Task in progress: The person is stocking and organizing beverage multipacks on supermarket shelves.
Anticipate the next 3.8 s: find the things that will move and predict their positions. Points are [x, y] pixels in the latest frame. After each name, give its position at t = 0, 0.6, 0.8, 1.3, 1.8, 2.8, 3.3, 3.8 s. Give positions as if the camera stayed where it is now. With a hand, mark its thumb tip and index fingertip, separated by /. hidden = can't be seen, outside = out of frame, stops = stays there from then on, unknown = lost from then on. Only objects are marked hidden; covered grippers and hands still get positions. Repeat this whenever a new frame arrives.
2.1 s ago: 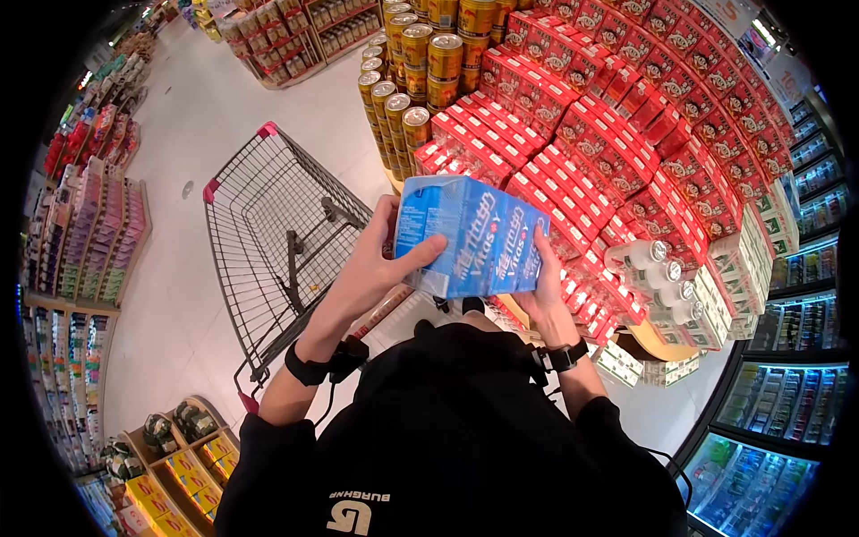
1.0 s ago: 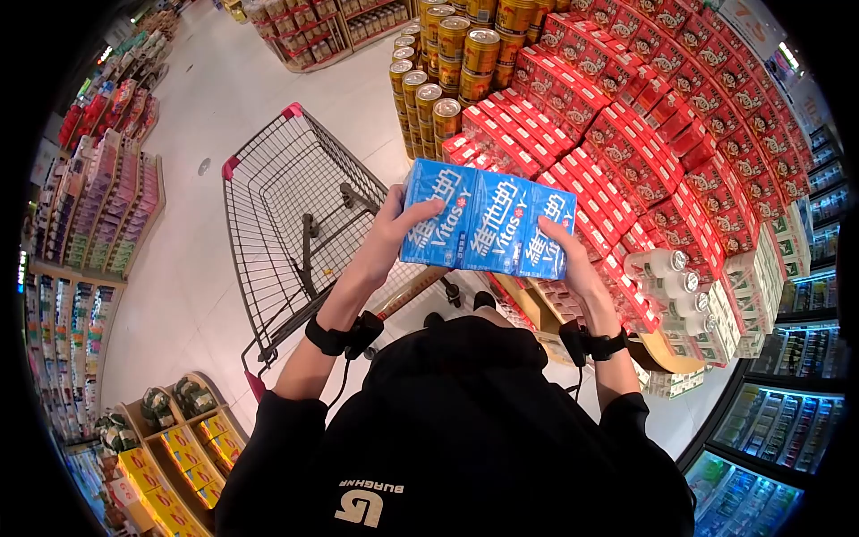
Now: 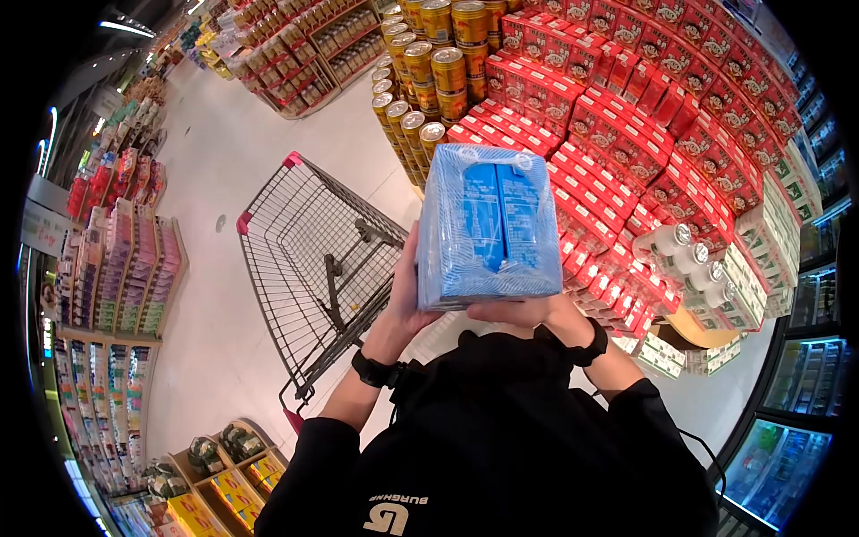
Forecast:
blue Vitasoy soy milk multipack: [489, 228] [438, 249] [440, 251] [471, 240] [472, 247] [467, 276] [468, 256] [484, 287]
left hand: [394, 236]/[448, 223] [410, 240]/[455, 225] [412, 244]/[455, 229] [367, 218]/[428, 226] [438, 302]/[414, 235] [415, 328]/[382, 234] [411, 253]/[416, 247] [418, 283]/[461, 287]
right hand: [462, 327]/[482, 198] [398, 310]/[412, 186] [453, 267]/[491, 182] [530, 242]/[507, 243] [506, 297]/[549, 209] [509, 315]/[558, 217] [514, 249]/[509, 237] [540, 266]/[521, 244]

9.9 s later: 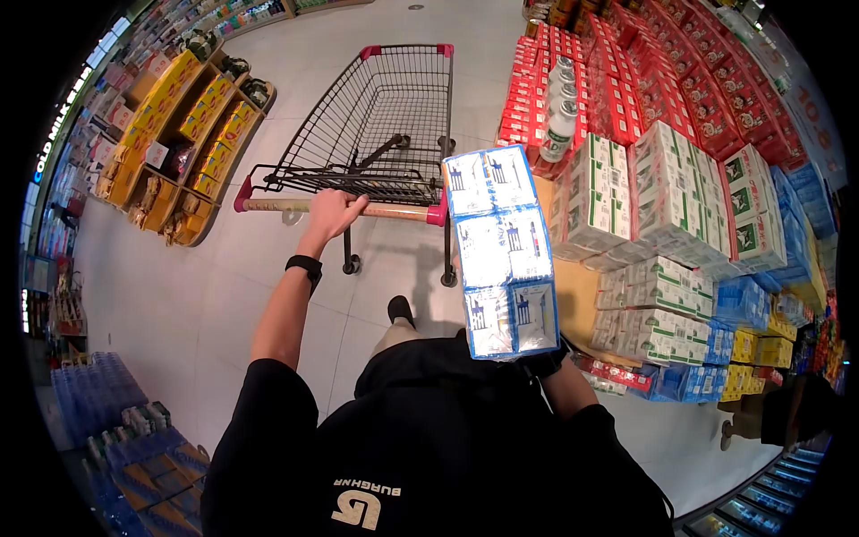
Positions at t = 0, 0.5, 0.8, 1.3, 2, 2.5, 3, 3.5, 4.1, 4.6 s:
blue Vitasoy soy milk multipack: hidden [490, 280] [445, 312] [432, 284] [467, 303] [462, 331] [470, 305] [465, 317] [410, 385] [397, 417]
black wire shopping cart with pink corners: [376, 134] [363, 148] [349, 177] stops
left hand: [367, 198]/[353, 208] [375, 237]/[373, 228] [393, 270]/[432, 261] [347, 270]/[391, 243] [401, 328]/[405, 285] [403, 372]/[382, 281] [402, 303]/[416, 284] [383, 312]/[414, 303] [361, 451]/[347, 431] [353, 457]/[346, 438]

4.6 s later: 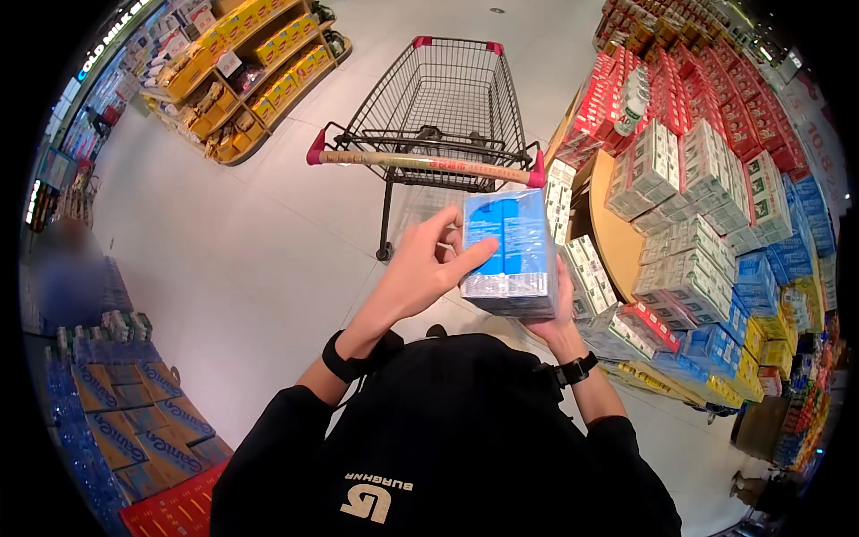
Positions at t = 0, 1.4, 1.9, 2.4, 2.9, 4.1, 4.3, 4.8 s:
blue Vitasoy soy milk multipack: [510, 251] [638, 336] [639, 347] [639, 336] [655, 351] [670, 366] [666, 385] [669, 408]
black wire shopping cart with pink corners: [440, 115] [440, 115] [440, 115] [440, 115] [443, 113] [437, 195] [448, 218] [477, 273]
left hand: [491, 246]/[471, 242] [618, 305]/[608, 316] [626, 301]/[616, 308] [651, 259]/[638, 277] [477, 173]/[462, 163] [511, 297]/[486, 284] [522, 332]/[496, 319] [540, 380]/[518, 378]
right hand: [556, 252]/[517, 244] [681, 339]/[663, 331] [682, 336]/[649, 348] [666, 338]/[639, 329] [681, 354]/[658, 341] [689, 380]/[673, 362] [685, 398]/[671, 380] [692, 412]/[674, 399]

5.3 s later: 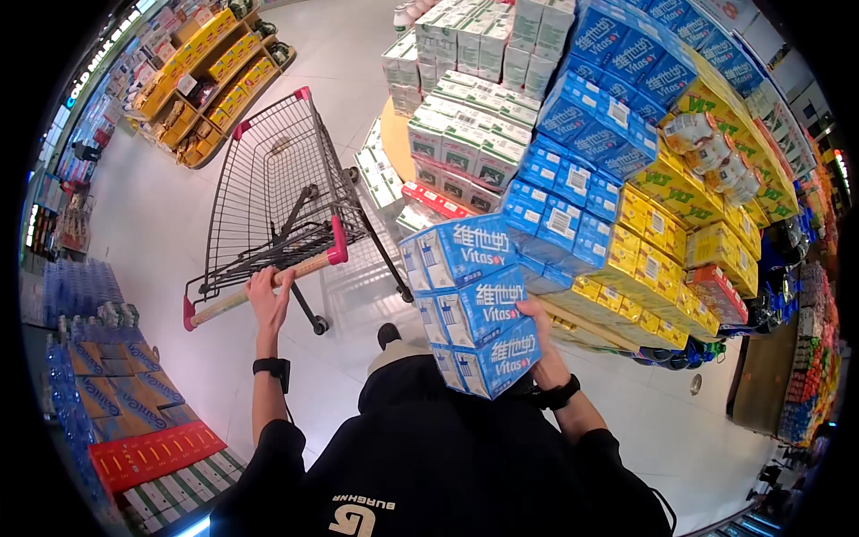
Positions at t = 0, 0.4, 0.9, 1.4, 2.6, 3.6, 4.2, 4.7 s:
blue Vitasoy soy milk multipack: [472, 303] [496, 312] [512, 306] [507, 335] [555, 341] [548, 329] [519, 320] [514, 302]
black wire shopping cart with pink corners: [279, 204] [283, 218] [288, 229] stops
left hand: [292, 271]/[280, 279] [313, 291]/[300, 296] [361, 287]/[368, 280] [429, 288]/[467, 288] [570, 333]/[541, 309] [482, 347]/[474, 277] [470, 286]/[482, 284] [457, 271]/[475, 276]
right hand: [518, 301]/[483, 292] [538, 307]/[502, 300] [553, 302]/[517, 295] [564, 301]/[528, 310] [594, 285]/[552, 274] [570, 374]/[654, 288] [580, 302]/[580, 276] [587, 290]/[574, 279]

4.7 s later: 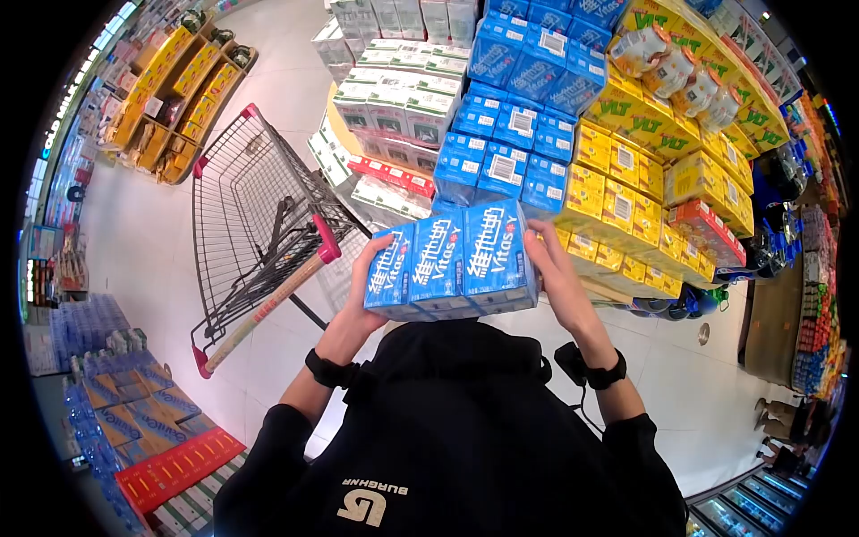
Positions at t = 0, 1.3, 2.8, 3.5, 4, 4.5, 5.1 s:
blue Vitasoy soy milk multipack: [452, 260] [427, 178] [515, 209] [556, 103] [543, 94] stops
left hand: [387, 236]/[413, 239] [347, 188]/[412, 176] [465, 161]/[477, 177] [519, 122]/[502, 59] [505, 108]/[499, 51] [495, 103]/[491, 49] [494, 110]/[479, 44]
right hand: [527, 236]/[522, 228] [463, 193]/[511, 124] [583, 191]/[554, 176] [595, 138]/[611, 102] [570, 137]/[604, 96] stops

